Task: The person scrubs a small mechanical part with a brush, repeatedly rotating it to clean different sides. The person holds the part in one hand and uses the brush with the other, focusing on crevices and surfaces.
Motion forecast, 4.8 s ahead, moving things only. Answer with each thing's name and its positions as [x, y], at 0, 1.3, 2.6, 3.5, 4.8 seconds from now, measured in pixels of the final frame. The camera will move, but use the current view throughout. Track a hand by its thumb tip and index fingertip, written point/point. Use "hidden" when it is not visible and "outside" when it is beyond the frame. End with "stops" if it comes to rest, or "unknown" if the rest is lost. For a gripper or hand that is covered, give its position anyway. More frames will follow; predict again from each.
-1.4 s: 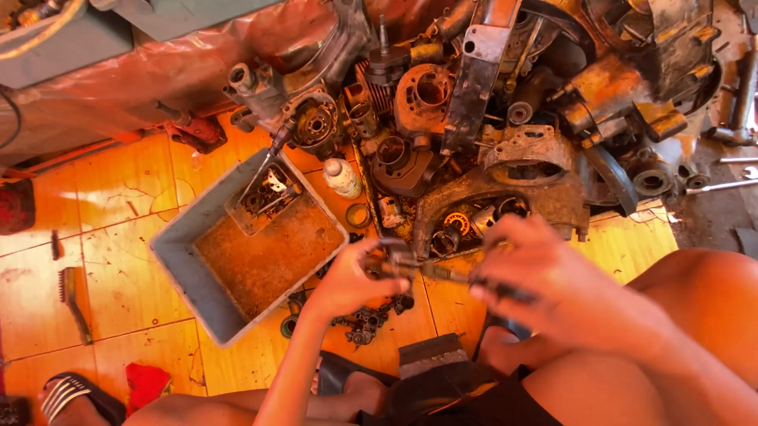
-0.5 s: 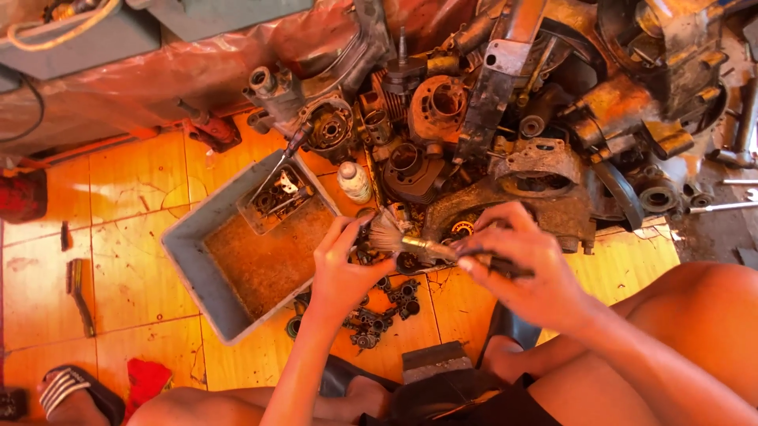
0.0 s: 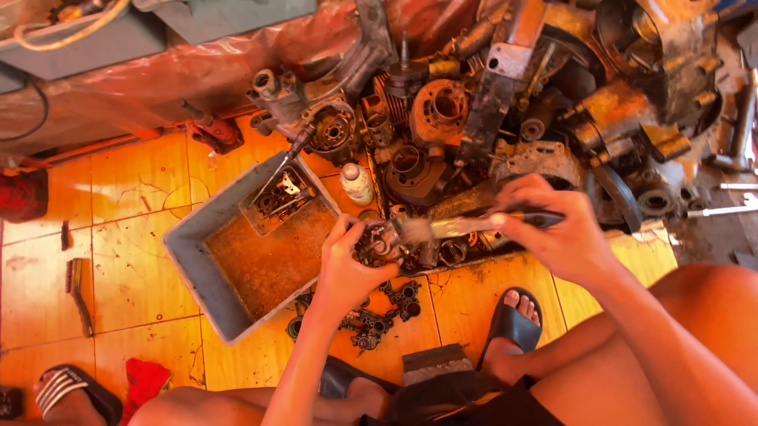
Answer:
paintbrush with dark-tipped handle: [474, 225] [466, 211] [444, 245] [458, 247] [471, 225]
right hand: [491, 231]/[494, 229] [488, 221]/[484, 225] [455, 250]/[454, 248] [483, 260]/[476, 251] [491, 231]/[489, 224]

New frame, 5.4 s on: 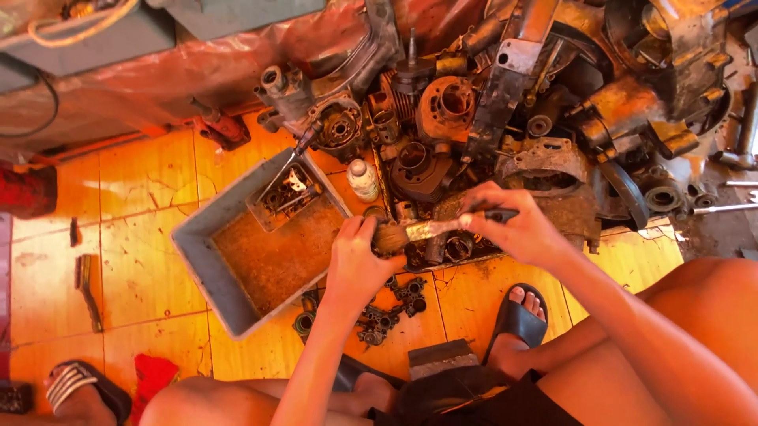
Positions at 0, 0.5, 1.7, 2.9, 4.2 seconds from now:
small metal carburetor bowl: [385, 238] [385, 238] [406, 265] [378, 229] [382, 237]
paintbrush with dark-tipped handle: [448, 226] [469, 205] [523, 218] [482, 212] [472, 232]
left hand: [404, 255]/[377, 221] [406, 257]/[378, 227] [397, 281]/[402, 244] [346, 223]/[376, 218] [396, 244]/[375, 220]
right hand: [462, 227]/[461, 225] [487, 202]/[488, 201] [557, 216]/[547, 207] [500, 223]/[502, 218] [488, 241]/[485, 236]

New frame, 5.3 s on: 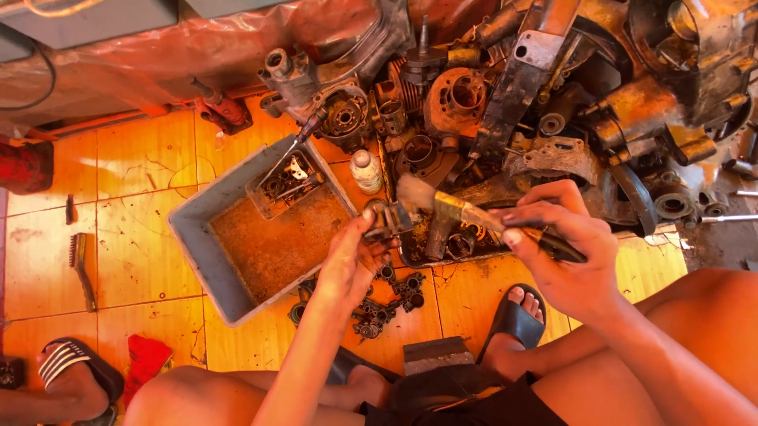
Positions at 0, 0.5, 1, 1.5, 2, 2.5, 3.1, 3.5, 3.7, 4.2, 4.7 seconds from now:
small metal carburetor bowl: [386, 220] [381, 226] [371, 222] [374, 218] [374, 221] [385, 216] [376, 224] [389, 230] [390, 238] [400, 250] [410, 255]
paintbrush with dark-tipped handle: [486, 220] [467, 226] [459, 234] [481, 242] [454, 276] [455, 269] [496, 239] [500, 220] [471, 241] [480, 236] [525, 215]
left hand: [371, 213]/[381, 220] [358, 204]/[383, 222] [343, 204]/[370, 215] [344, 210]/[369, 208] [346, 214]/[382, 202] [393, 237]/[386, 210] [399, 238]/[379, 205] [411, 263]/[393, 217] [421, 263]/[404, 219] [417, 283]/[409, 231] [419, 290]/[412, 238]
right hand: [506, 230]/[504, 224] [481, 236]/[477, 231] [472, 247]/[470, 240] [491, 249]/[490, 243] [466, 303]/[466, 289] [454, 277]/[452, 264] [514, 241]/[511, 232] [499, 239]/[494, 234] [490, 242]/[485, 238] [539, 217]/[532, 215] [548, 201]/[548, 206]

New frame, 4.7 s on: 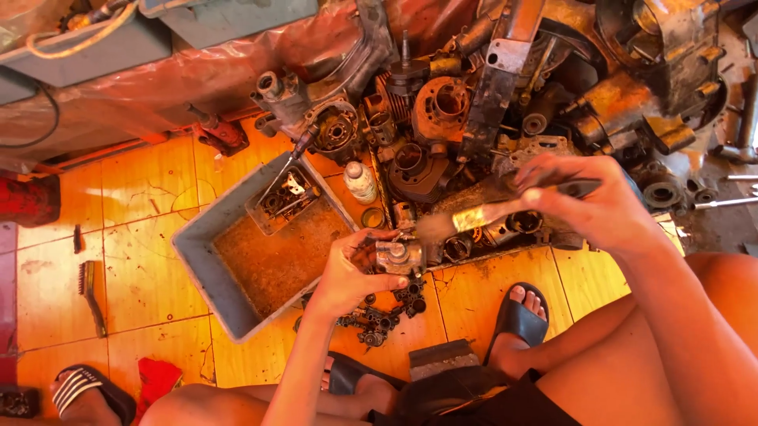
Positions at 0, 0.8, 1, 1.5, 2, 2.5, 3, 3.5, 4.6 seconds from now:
small metal carburetor bowl: [399, 257] [385, 245] [382, 243] [377, 243] [381, 225] [376, 227] [366, 224] [371, 224] [366, 218]
paintbrush with dark-tipped handle: [503, 209] [481, 196] [454, 231] [463, 220] [487, 212] [460, 227] [454, 250] [475, 237] [442, 258]
left hand: [410, 289]/[400, 240] [372, 261]/[378, 232] [365, 258]/[378, 230] [357, 248]/[379, 225] [375, 233]/[380, 216] [374, 233]/[372, 215] [374, 237]/[362, 214] [384, 242]/[370, 213] [378, 222]/[369, 215]
right hand: [523, 194]/[524, 199] [504, 191]/[501, 194] [477, 221]/[474, 219] [499, 213]/[494, 212] [507, 210]/[512, 209] [464, 250]/[465, 246] [471, 262]/[470, 252] [489, 246]/[483, 239] [448, 273]/[454, 272]

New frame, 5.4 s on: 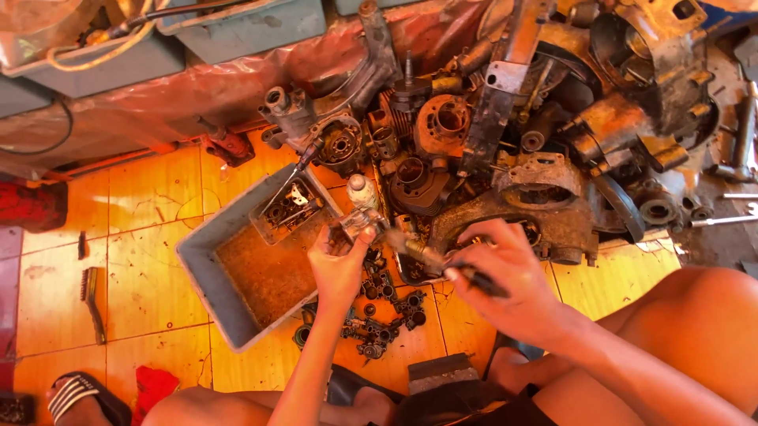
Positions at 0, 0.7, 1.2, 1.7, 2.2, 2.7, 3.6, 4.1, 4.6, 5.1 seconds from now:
small metal carburetor bowl: [360, 225] [370, 233] [382, 236] [387, 235] [396, 242] [390, 234] [329, 225] [328, 240] [335, 236] [335, 234]
paintbrush with dark-tipped handle: [444, 264] [442, 251] [447, 252] [415, 273] [433, 273] [451, 261] [433, 231] [383, 214] [375, 220] [387, 214]
left hand: [373, 228]/[354, 220] [351, 222]/[357, 229] [353, 230]/[378, 224] [359, 234]/[371, 224] [373, 242]/[391, 227] [372, 235]/[383, 219] [330, 222]/[297, 219] [340, 239]/[329, 234] [345, 239]/[335, 235] [341, 236]/[327, 232]
right hand: [453, 272]/[453, 272] [453, 257]/[453, 255] [462, 260]/[460, 255] [424, 294]/[424, 294] [436, 297]/[437, 287] [448, 274]/[458, 272] [436, 239]/[436, 231] [382, 215]/[383, 211] [371, 224]/[375, 212] [388, 213]/[389, 214]

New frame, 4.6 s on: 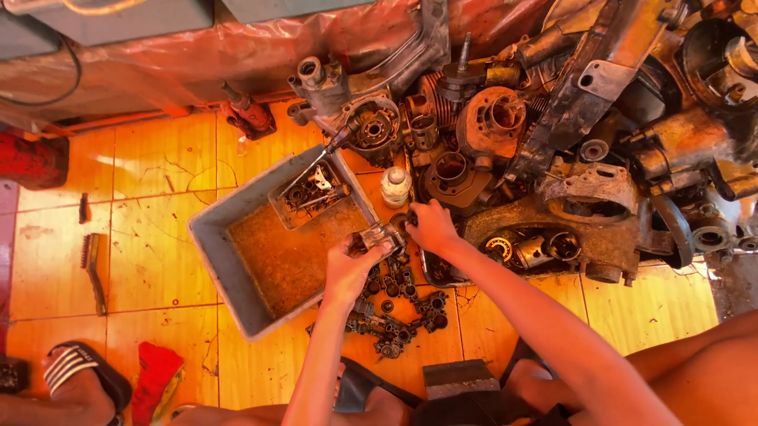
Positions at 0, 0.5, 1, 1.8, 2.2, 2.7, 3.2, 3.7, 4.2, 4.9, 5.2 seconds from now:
small metal carburetor bowl: [378, 239] [376, 236] [392, 224] [452, 240] [457, 248] [460, 247] [464, 253] [456, 254] [460, 251] [472, 261] [476, 261]
paintbrush with dark-tipped handle: [410, 220] [427, 218] [456, 215] [572, 223] [552, 247] [566, 236] [572, 229] [547, 245] [551, 242] [562, 230] [551, 239]
left hand: [391, 244]/[376, 236] [384, 240]/[366, 231] [394, 226]/[382, 226] [456, 259]/[445, 231] [463, 272]/[450, 231] [469, 269]/[459, 227] [468, 277]/[456, 232] [467, 267]/[461, 236] [475, 280]/[462, 235] [468, 261]/[461, 251] [467, 260]/[467, 259]
right hand: [406, 225]/[410, 211] [429, 217]/[430, 217] [468, 213]/[465, 212] [588, 228]/[582, 227] [579, 242]/[574, 239] [597, 233]/[594, 233] [588, 234]/[583, 228] [574, 250]/[568, 243] [570, 254]/[564, 249] [587, 225]/[586, 217] [573, 241]/[573, 235]

